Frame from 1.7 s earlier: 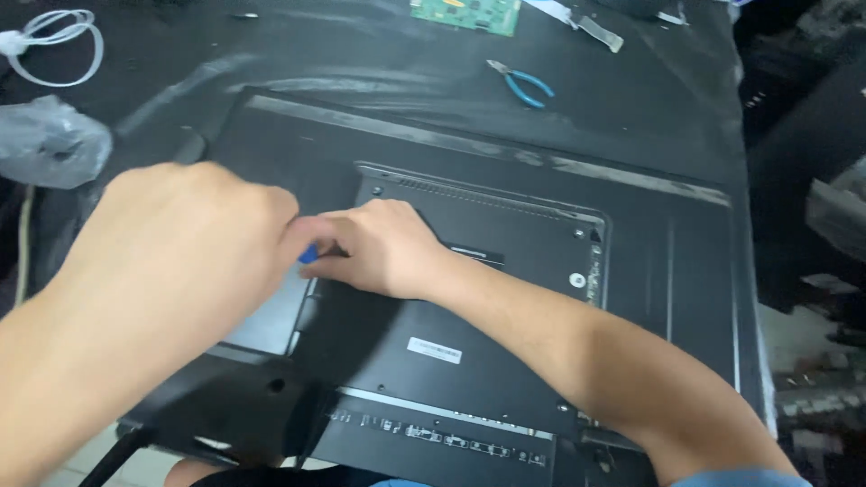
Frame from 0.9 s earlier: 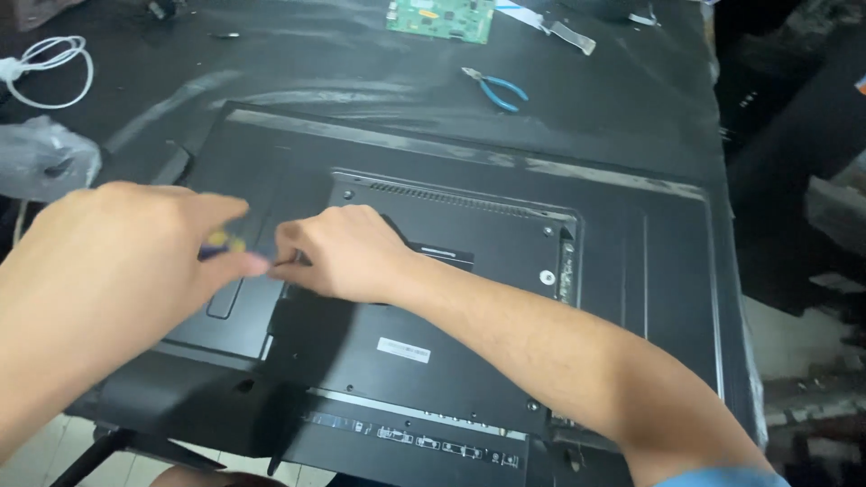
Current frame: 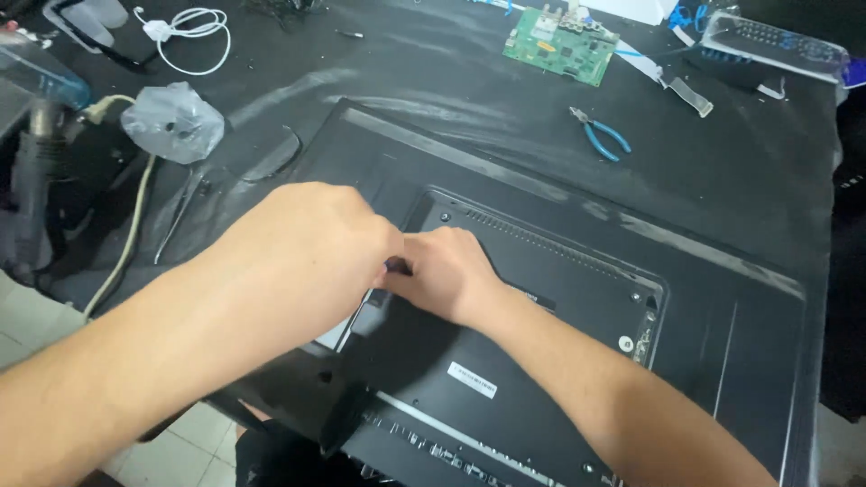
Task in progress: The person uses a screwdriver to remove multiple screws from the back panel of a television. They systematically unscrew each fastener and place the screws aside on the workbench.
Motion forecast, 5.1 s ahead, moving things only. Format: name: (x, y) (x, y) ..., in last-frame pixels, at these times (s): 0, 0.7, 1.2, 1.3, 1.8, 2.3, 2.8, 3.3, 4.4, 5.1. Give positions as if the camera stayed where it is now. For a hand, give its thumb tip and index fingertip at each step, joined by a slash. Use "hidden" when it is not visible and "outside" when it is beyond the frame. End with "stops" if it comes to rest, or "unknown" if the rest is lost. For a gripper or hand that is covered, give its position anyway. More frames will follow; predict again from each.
blue and yellow screwdriver: (394, 264) (384, 309) (462, 233) (467, 223) (463, 223) (449, 124) (468, 141) (468, 154) hidden (462, 183)
left hand: (330, 262)/(346, 285) (385, 340)/(405, 265) (453, 219)/(445, 207) (456, 206)/(450, 200) (457, 213)/(446, 198) (476, 123)/(452, 106) (488, 142)/(465, 137) (487, 172)/(453, 154) (478, 138)/(462, 154) (485, 139)/(448, 154)
right hand: (379, 275)/(395, 274) (553, 246)/(542, 203) (532, 206)/(492, 203) (528, 206)/(485, 201) (529, 207)/(487, 202) (469, 273)/(499, 310) (449, 312)/(502, 319) (464, 281)/(481, 288) (446, 195)/(468, 210) (450, 189)/(487, 203)

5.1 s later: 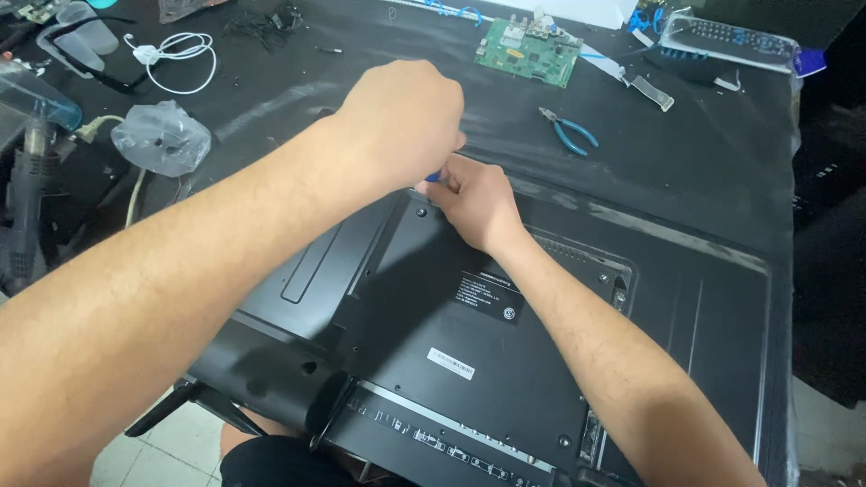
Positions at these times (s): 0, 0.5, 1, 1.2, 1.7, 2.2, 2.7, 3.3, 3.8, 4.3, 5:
blue and yellow screwdriver: (433, 174) (444, 180) (439, 175) (441, 177) (438, 173) (440, 171) (436, 171) (436, 173) (434, 169) (416, 162) (548, 186)
left hand: (452, 133)/(418, 148) (404, 154)/(419, 166) (446, 144)/(419, 152) (392, 154)/(407, 170) (410, 138)/(409, 143) (421, 145)/(409, 154) (418, 150)/(425, 161) (405, 143)/(393, 167) (403, 140)/(439, 157) (404, 154)/(416, 115) (558, 183)/(557, 146)
right hand: (426, 184)/(460, 195) (421, 187)/(449, 195) (424, 186)/(445, 199) (421, 188)/(445, 193) (429, 184)/(440, 186) (426, 184)/(440, 190) (425, 186)/(448, 191) (423, 185)/(442, 188) (422, 188)/(438, 185) (478, 150)/(483, 155) (652, 197)/(628, 190)

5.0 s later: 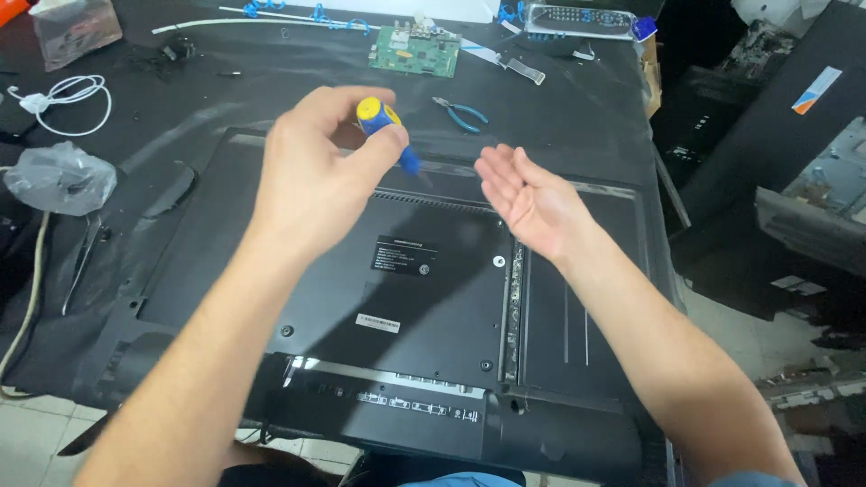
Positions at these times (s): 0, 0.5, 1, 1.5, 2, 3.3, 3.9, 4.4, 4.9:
blue and yellow screwdriver: (394, 139) (433, 131) (440, 142) (486, 131) (508, 141) hidden hidden hidden hidden
left hand: (396, 132)/(396, 106) (426, 104)/(421, 103) (434, 121)/(429, 119) (500, 127)/(485, 115) (525, 148)/(512, 128) (481, 173)/(492, 183) (513, 164)/(519, 164) (492, 165)/(509, 169) (505, 156)/(515, 162)
right hand: (518, 151)/(500, 149) (470, 206)/(477, 203) (470, 207)/(479, 205) (555, 166)/(533, 158) (567, 160)/(556, 140) (506, 197)/(533, 219) (512, 210)/(557, 215) (511, 205)/(550, 215) (509, 204)/(551, 210)

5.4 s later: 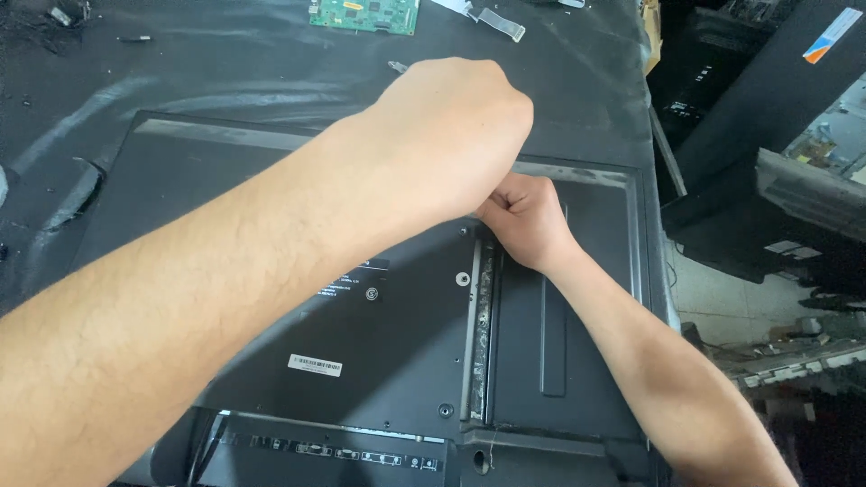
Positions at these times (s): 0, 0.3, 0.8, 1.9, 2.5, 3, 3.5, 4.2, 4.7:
left hand: (437, 163)/(453, 171) (459, 152)/(464, 158) (495, 161)/(454, 170) (484, 166)/(488, 180) (442, 157)/(460, 162) (439, 160)/(459, 155) (481, 171)/(504, 196) (494, 183)/(458, 164) (474, 140)/(456, 123)
right hand: (469, 197)/(515, 215) (465, 204)/(520, 218) (465, 201)/(511, 218) (492, 215)/(546, 222) (468, 197)/(522, 214) (464, 200)/(476, 221) (482, 209)/(521, 217) (482, 241)/(488, 231) (482, 228)/(487, 207)

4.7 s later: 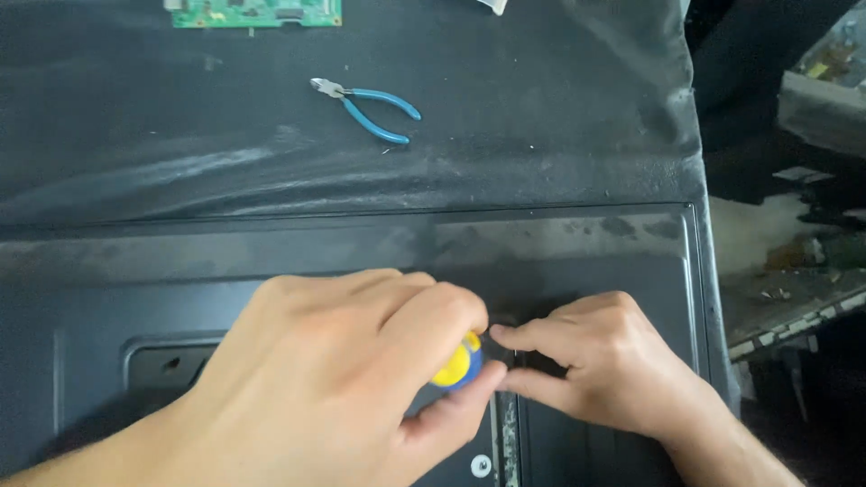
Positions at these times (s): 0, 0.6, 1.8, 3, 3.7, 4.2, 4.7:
blue and yellow screwdriver: (457, 363) (430, 353) (375, 403) (392, 405) (369, 399) (372, 399) (410, 413)
small dark screw: hidden hidden (435, 332) hidden (491, 360) (496, 359) (496, 365)
left hand: (482, 352)/(448, 342) (451, 324)/(430, 331) (346, 395)/(293, 391) (403, 392)/(360, 414) (330, 448)/(349, 441) (345, 458)/(348, 439) (313, 450)/(365, 422)
right hand: (496, 377)/(498, 336) (497, 380)/(505, 340) (483, 388)/(482, 330) (486, 374)/(492, 295) (488, 361)/(492, 323) (496, 352)/(497, 337) (499, 357)/(507, 352)

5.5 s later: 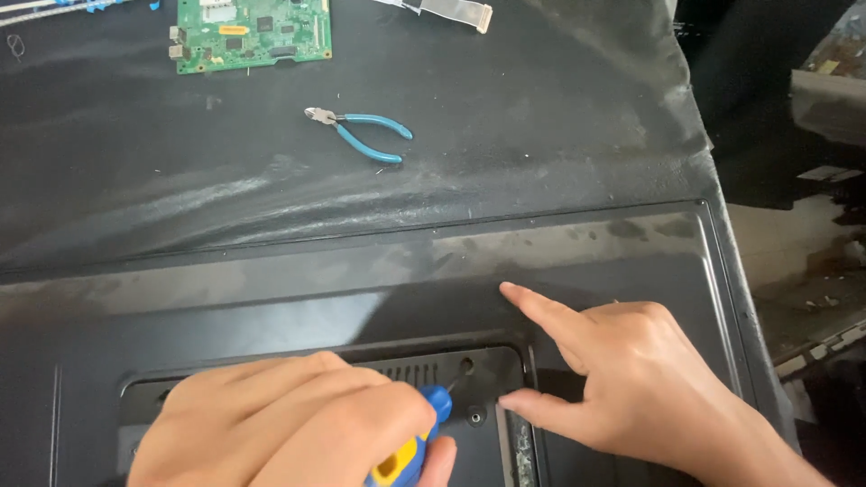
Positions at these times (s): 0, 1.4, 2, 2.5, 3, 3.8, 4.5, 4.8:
left hand: (409, 430)/(372, 464) (400, 476)/outside (457, 389)/(467, 427) (471, 400)/(470, 422) (449, 387)/(447, 414) (456, 414)/(452, 403) (453, 407)/(450, 408) (456, 380)/(451, 415)
right hand: (511, 402)/(511, 292) (509, 393)/(498, 342) (512, 398)/(499, 367) (501, 388)/(543, 374) (502, 388)/(499, 340) (502, 393)/(494, 357) (502, 396)/(496, 364) (500, 394)/(509, 369)

